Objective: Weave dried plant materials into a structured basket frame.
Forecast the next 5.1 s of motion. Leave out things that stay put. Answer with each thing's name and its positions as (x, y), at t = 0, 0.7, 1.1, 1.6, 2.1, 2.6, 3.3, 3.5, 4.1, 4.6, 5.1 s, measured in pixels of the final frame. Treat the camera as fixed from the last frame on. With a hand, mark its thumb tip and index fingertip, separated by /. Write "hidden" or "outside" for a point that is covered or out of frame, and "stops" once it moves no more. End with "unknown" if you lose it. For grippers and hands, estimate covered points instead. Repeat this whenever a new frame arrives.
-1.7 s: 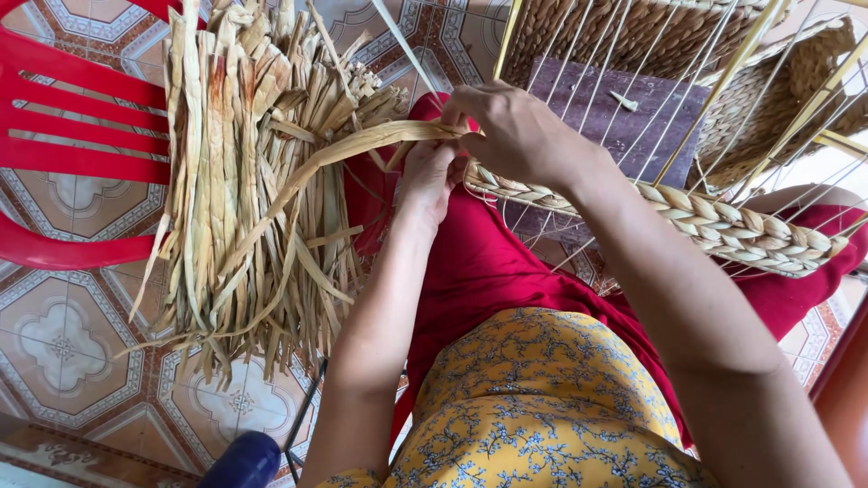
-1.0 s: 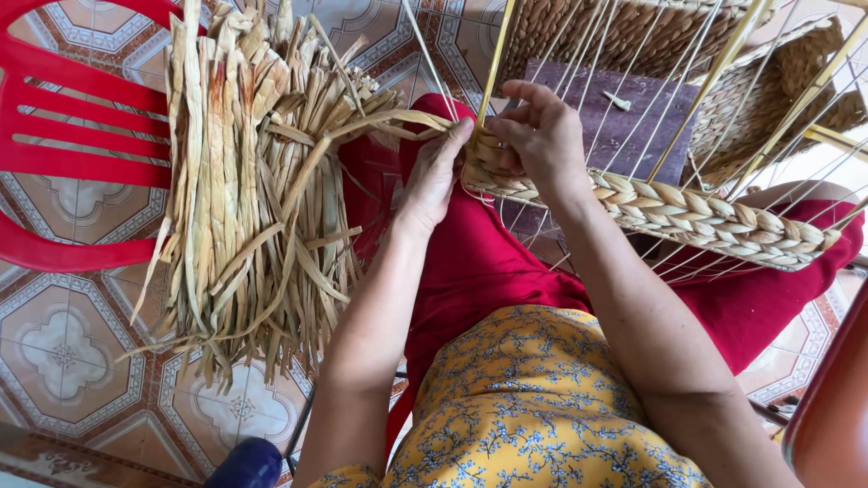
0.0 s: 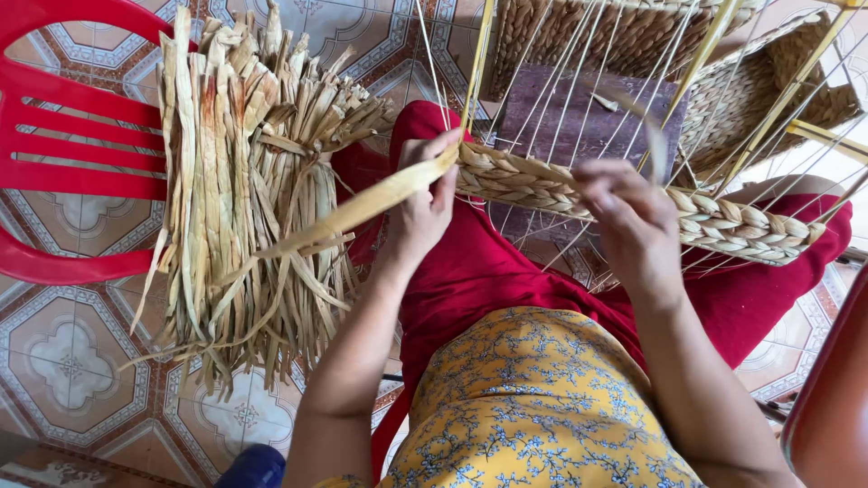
yellow wire basket frame with strings and braided weave: (644, 190) (647, 194) (641, 194) (641, 192) (642, 191) (643, 195) (644, 192) (652, 193) (647, 191) (625, 191) (632, 199)
long wide dried plant strand: (346, 217) (334, 205) (342, 218) (358, 234) (356, 227) (378, 230) (378, 173) (580, 46) (674, 153) (647, 210) (648, 140)
short thin dried plant strand: (651, 136) (496, 261) (487, 260) (493, 267) (517, 271) (506, 285) (530, 264) (530, 264) (530, 264) (530, 264) hidden
left hand: (453, 158)/(449, 139) (472, 157)/(456, 127) (467, 143)/(453, 116) (440, 142)/(453, 137) (436, 158)/(467, 136) (473, 142)/(474, 144) (480, 112)/(487, 120) (484, 129)/(481, 128) (502, 129)/(505, 127) (487, 122)/(482, 119) (489, 148)/(497, 146)
right hand: (606, 195)/(591, 192) (514, 179)/(507, 150) (485, 164)/(492, 130) (472, 148)/(488, 139) (502, 148)/(502, 134) (501, 171)/(494, 156) (502, 148)/(487, 117) (570, 122)/(625, 24) (572, 175)/(597, 170) (615, 194)/(627, 183) (662, 144)/(651, 125)

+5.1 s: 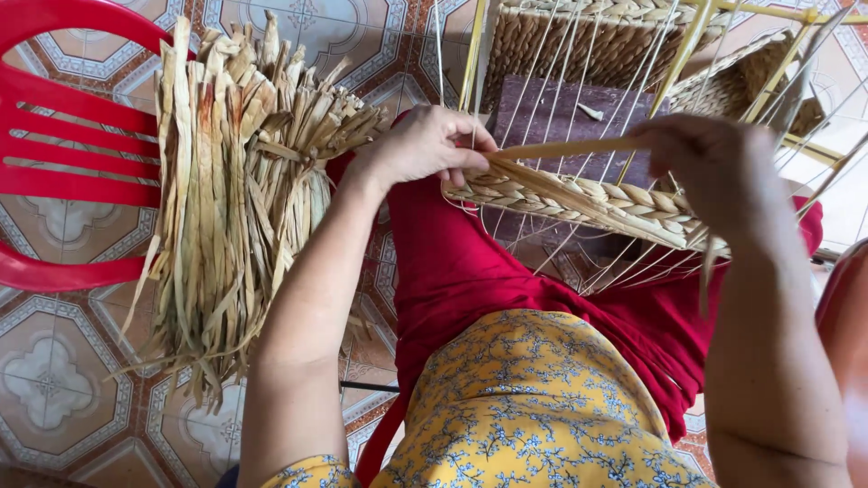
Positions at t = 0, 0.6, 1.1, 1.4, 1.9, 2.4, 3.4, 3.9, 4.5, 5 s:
yellow wire basket frame with strings and braided weave: (621, 201) (635, 200) (623, 197) (622, 192) (623, 191) (613, 198) (641, 200) (612, 187) (604, 192) (612, 195)
long wide dried plant strand: (631, 142) (619, 83) (639, 130) (650, 174) (669, 100) (669, 100) (669, 100) (631, 139) hidden hidden
long pale dried plant strand: (610, 217) (659, 218) (588, 252) (594, 250) (637, 254) (691, 184) (716, 181) (716, 255) (663, 226) (670, 246)
left hand: (481, 153)/(489, 151) (477, 138)/(480, 130) (494, 152)/(499, 150) (497, 126)/(500, 139) (501, 130)/(488, 87) (502, 156)/(500, 151) (507, 149)/(507, 143) (505, 121)/(507, 130) (503, 133)/(503, 122) (523, 153)/(514, 150)
right hand: (647, 146)/(637, 128) (540, 97)/(531, 97) (562, 160)/(562, 131) (582, 185)/(608, 190) (559, 263)/(569, 242) (707, 250)/(705, 227) (593, 169)/(572, 172) (606, 199)/(619, 193) (561, 286)/(558, 254) (584, 200)/(578, 188)

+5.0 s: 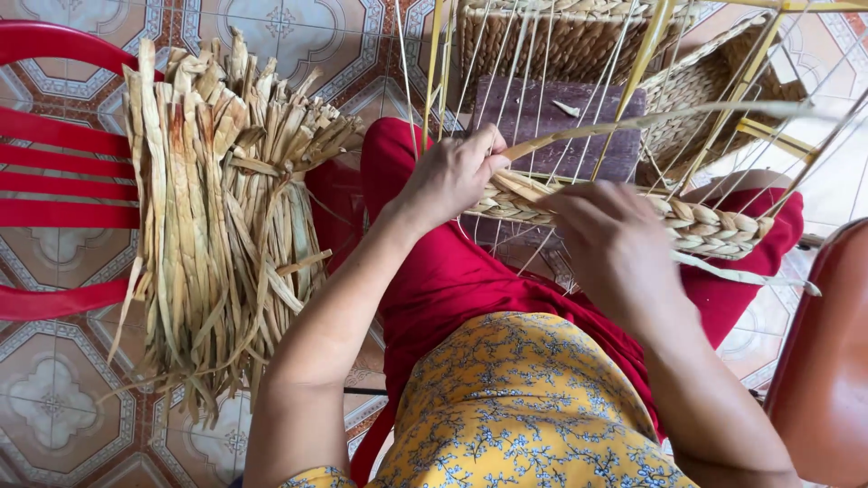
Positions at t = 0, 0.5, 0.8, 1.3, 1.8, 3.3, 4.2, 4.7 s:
yellow wire basket frame with strings and braided weave: (594, 198) (585, 202) (592, 204) (590, 188) (615, 168) (575, 205) (577, 205) (582, 201)
long pale dried plant strand: (651, 247) (636, 265) (622, 262) (608, 242) (752, 256) (692, 200) (669, 228) (731, 208)
left hand: (506, 160)/(497, 157) (495, 151)/(499, 149) (510, 165)/(512, 164) (503, 132)/(514, 127) (522, 150)/(527, 132) (530, 157)/(531, 172) (531, 178)/(528, 174) (529, 174)/(529, 168)
right hand: (565, 206)/(558, 194) (612, 135)/(599, 149) (609, 167)/(604, 126) (609, 206)/(633, 200) (593, 202)/(602, 186) (594, 211)/(611, 196) (621, 236)/(619, 226) (562, 195)/(552, 170)

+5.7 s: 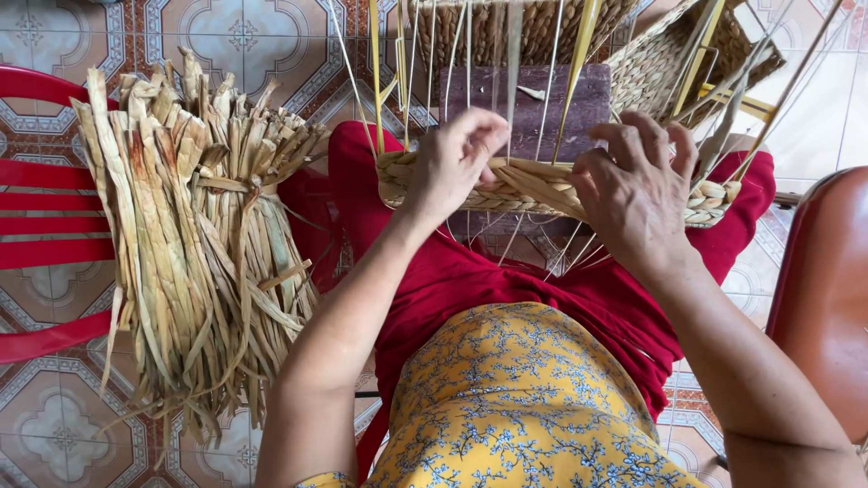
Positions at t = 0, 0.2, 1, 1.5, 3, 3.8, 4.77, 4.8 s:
long pale dried plant strand: (698, 176) (688, 175) (607, 95) (611, 70) (687, 199) (625, 209) (647, 236) (647, 239)
left hand: (500, 136)/(499, 134) (503, 152)/(499, 133) (519, 153)/(513, 150) (516, 147)/(513, 148) (526, 140)/(530, 145) (542, 168)/(541, 145) (527, 153)/(530, 148) (529, 155)/(529, 148)
right hand: (574, 177)/(589, 168) (568, 200)/(585, 175) (559, 215)/(569, 199) (597, 218)/(609, 201) (591, 194)/(617, 187) (622, 156)/(610, 155) (612, 138)/(621, 126) (611, 149)/(620, 142)

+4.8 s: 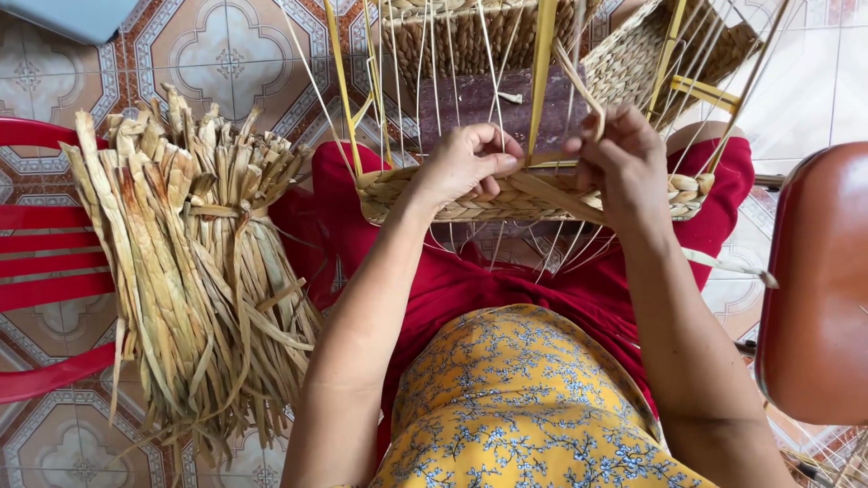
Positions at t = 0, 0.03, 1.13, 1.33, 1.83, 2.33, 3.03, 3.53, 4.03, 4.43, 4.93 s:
long pale dried plant strand: (637, 233) (637, 236) (633, 120) (593, 208) (674, 196) (679, 211) (615, 202) (693, 241) (647, 223) (642, 215) (641, 212)
left hand: (512, 160)/(514, 155) (513, 162)/(513, 155) (538, 170)/(536, 165) (535, 171)/(537, 168) (551, 160)/(545, 164) (553, 155)/(562, 157) (561, 163)/(558, 162) (571, 164)/(574, 163) (559, 178)/(568, 143) (600, 262)/(647, 217) (491, 186)/(502, 169)
right hand: (591, 139)/(598, 127) (592, 151)/(599, 143) (610, 166)/(592, 141) (564, 161)/(566, 136) (643, 188)/(623, 153) (634, 209)/(648, 194) (611, 171)/(602, 145) (636, 178)/(653, 150) (644, 189)/(658, 188) (646, 185)/(659, 183) (645, 184)/(657, 178)

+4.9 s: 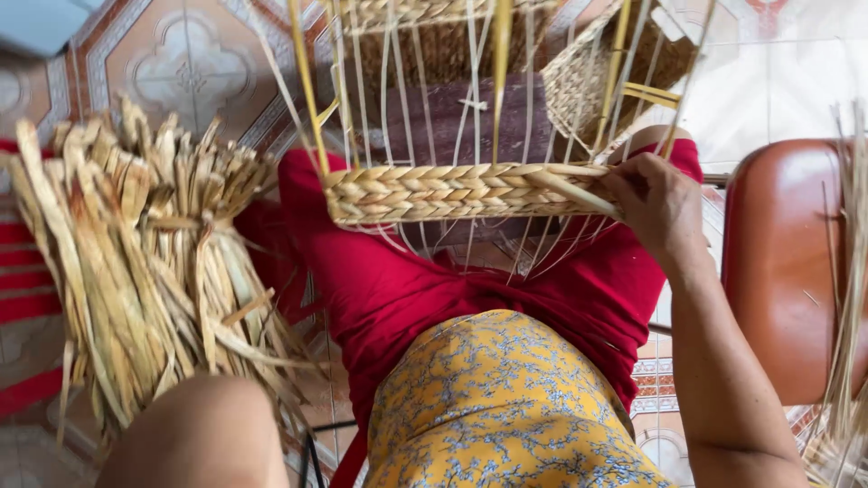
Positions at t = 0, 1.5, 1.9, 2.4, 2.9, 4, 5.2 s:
yellow wire basket frame with strings and braided weave: (495, 183) (496, 184) (502, 187) (500, 180) (506, 182) (480, 197) (477, 194)
long pale dried plant strand: (608, 209) (616, 196) (619, 202) (617, 200) (608, 210) (597, 241) (629, 240)
dried plant strand with reddish tip: hidden (114, 323) (128, 316) (131, 304) (142, 230) (685, 230) (681, 211)
left hand: (461, 185)/(471, 167) (124, 222)/(111, 218) (137, 233)/(112, 237) (136, 240)/(124, 247) (146, 201)/(157, 196) (526, 181)/(522, 173) (528, 168)/(514, 158)
right hand: (609, 181)/(621, 176) (634, 183)/(641, 183) (635, 186)/(643, 190) (634, 184)/(641, 185) (661, 162)/(666, 153) (621, 210)/(634, 196) (568, 215)/(573, 199)

